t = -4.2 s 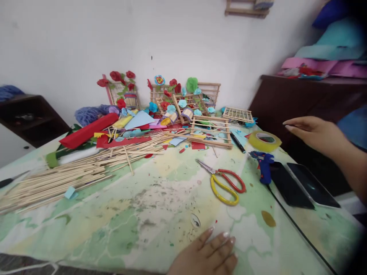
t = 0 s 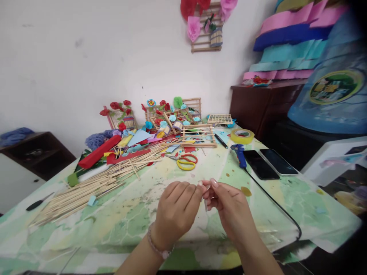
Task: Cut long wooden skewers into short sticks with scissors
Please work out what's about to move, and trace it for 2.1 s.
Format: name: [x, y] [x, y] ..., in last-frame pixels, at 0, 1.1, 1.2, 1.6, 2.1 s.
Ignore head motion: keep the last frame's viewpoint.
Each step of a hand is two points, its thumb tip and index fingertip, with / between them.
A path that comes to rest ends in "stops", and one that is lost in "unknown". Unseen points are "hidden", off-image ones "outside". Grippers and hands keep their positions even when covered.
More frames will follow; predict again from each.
left hand: [199, 193]/[204, 190] [216, 204]/[213, 204] [214, 202]/[211, 202] [214, 201]/[211, 202] [214, 198]/[210, 199]
right hand: [210, 181]/[201, 187] [216, 196]/[215, 204] [214, 195]/[212, 197] [215, 196]/[213, 192] [213, 189]/[218, 201]

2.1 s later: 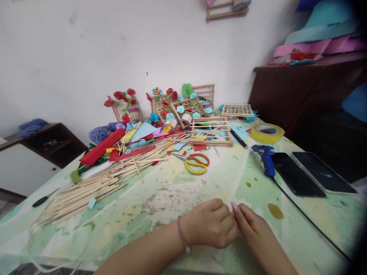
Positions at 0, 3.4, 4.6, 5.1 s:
left hand: [236, 226]/[230, 225] [163, 145]/[164, 149] [140, 160]/[143, 157] [123, 170]/[125, 166]

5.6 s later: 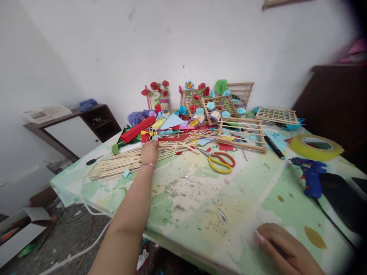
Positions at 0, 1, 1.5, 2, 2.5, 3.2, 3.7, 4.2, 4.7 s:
clear ribbed plastic piece: [188, 176] [188, 176] [188, 176] [188, 176] [208, 173] [237, 168] [236, 165] [238, 166] [230, 162]
long wooden skewer: hidden [135, 154] [132, 140] [177, 156] [245, 179] [242, 188] [245, 187] [241, 182] [240, 179]
left hand: [156, 144]/[159, 145] [122, 165]/[124, 164] [128, 146]/[127, 146] [237, 229]/[236, 233] [204, 173]/[200, 172] [241, 165]/[239, 169] [240, 167]/[237, 165] [238, 163]/[236, 168] [235, 156]/[232, 162]
right hand: [259, 241]/[256, 245] [257, 241]/[253, 243] [259, 241]/[256, 246] [244, 234]/[241, 237] [254, 192]/[248, 194] [238, 178]/[238, 188] [240, 176]/[240, 187] [237, 178]/[236, 186] [244, 174]/[238, 182]

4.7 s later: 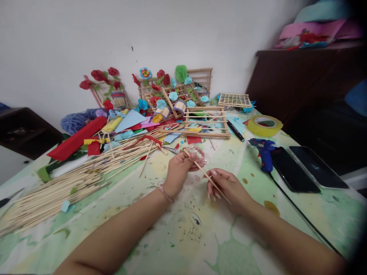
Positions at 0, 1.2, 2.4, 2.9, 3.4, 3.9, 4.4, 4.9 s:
clear ribbed plastic piece: [196, 159] [193, 165] [191, 182] stops
long wooden skewer: [207, 176] [216, 187] hidden hidden hidden hidden hidden hidden
long wooden skewer: hidden hidden hidden hidden [108, 117] [154, 140] [219, 173] [225, 180]
left hand: [198, 153]/[197, 158] [192, 147]/[196, 159] [66, 154]/[56, 154] [116, 154]/[114, 153] [100, 129]/[101, 132] [200, 165]/[194, 173] [196, 164]/[192, 171] [192, 168]/[186, 168]
right hand: [210, 170]/[206, 179] [207, 175]/[210, 183] [201, 180]/[203, 182] [201, 180]/[203, 186] [201, 182]/[203, 189] [216, 169]/[209, 160] [228, 161]/[222, 164] [222, 163]/[216, 164]

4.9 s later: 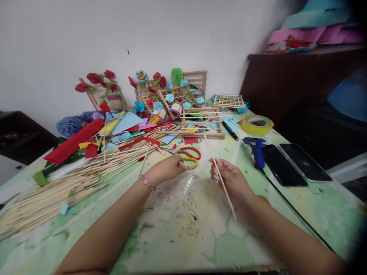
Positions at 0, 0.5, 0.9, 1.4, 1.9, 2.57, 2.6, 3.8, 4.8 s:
clear ribbed plastic piece: [188, 182] [190, 158] [187, 153] [202, 163] [199, 161] [201, 157] stops
long wooden skewer: [220, 176] [217, 171] [214, 182] [213, 183] [214, 183] [212, 175] [212, 176] [208, 173] [209, 174]
left hand: [189, 166]/[184, 167] [191, 158]/[191, 153] [186, 150]/[179, 148] [196, 157]/[192, 157] [193, 155]/[189, 154] [189, 147]/[202, 160] [190, 147]/[202, 159] [204, 158]/[201, 162] [205, 162]/[203, 164]
right hand: [217, 160]/[211, 161] [215, 161]/[215, 168] [208, 168]/[207, 182] [208, 171]/[205, 180] [209, 173]/[203, 180] [208, 171]/[209, 180] [207, 172]/[208, 180] [206, 174]/[205, 174] [208, 178]/[211, 180]

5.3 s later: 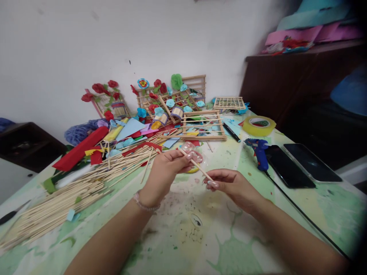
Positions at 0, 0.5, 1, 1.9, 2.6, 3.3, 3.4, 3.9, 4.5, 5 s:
scissors with red and yellow handles: [188, 166] [188, 166] [188, 166] [178, 161] [179, 153] [191, 186] [192, 186] [193, 185] stops
clear ribbed plastic piece: [193, 155] [159, 133] [163, 133] [133, 121] [97, 112] [153, 124] [167, 128] [174, 132] stops
long wooden skewer: [202, 171] [185, 151] [186, 148] [163, 132] [138, 116] [200, 144] [211, 147] [208, 150] stops
left hand: [195, 155]/[194, 158] [155, 134]/[155, 135] [161, 134]/[160, 138] [125, 123]/[128, 124] [90, 118]/[87, 117] [145, 133]/[146, 134] [160, 133]/[160, 134] [170, 139]/[172, 142] stops
right hand: [209, 185]/[204, 178] [216, 168]/[211, 172] [222, 162]/[216, 166] [189, 178]/[185, 162] [179, 164]/[179, 159] [178, 190]/[185, 176] [179, 187]/[186, 175] [183, 182]/[187, 177] stops

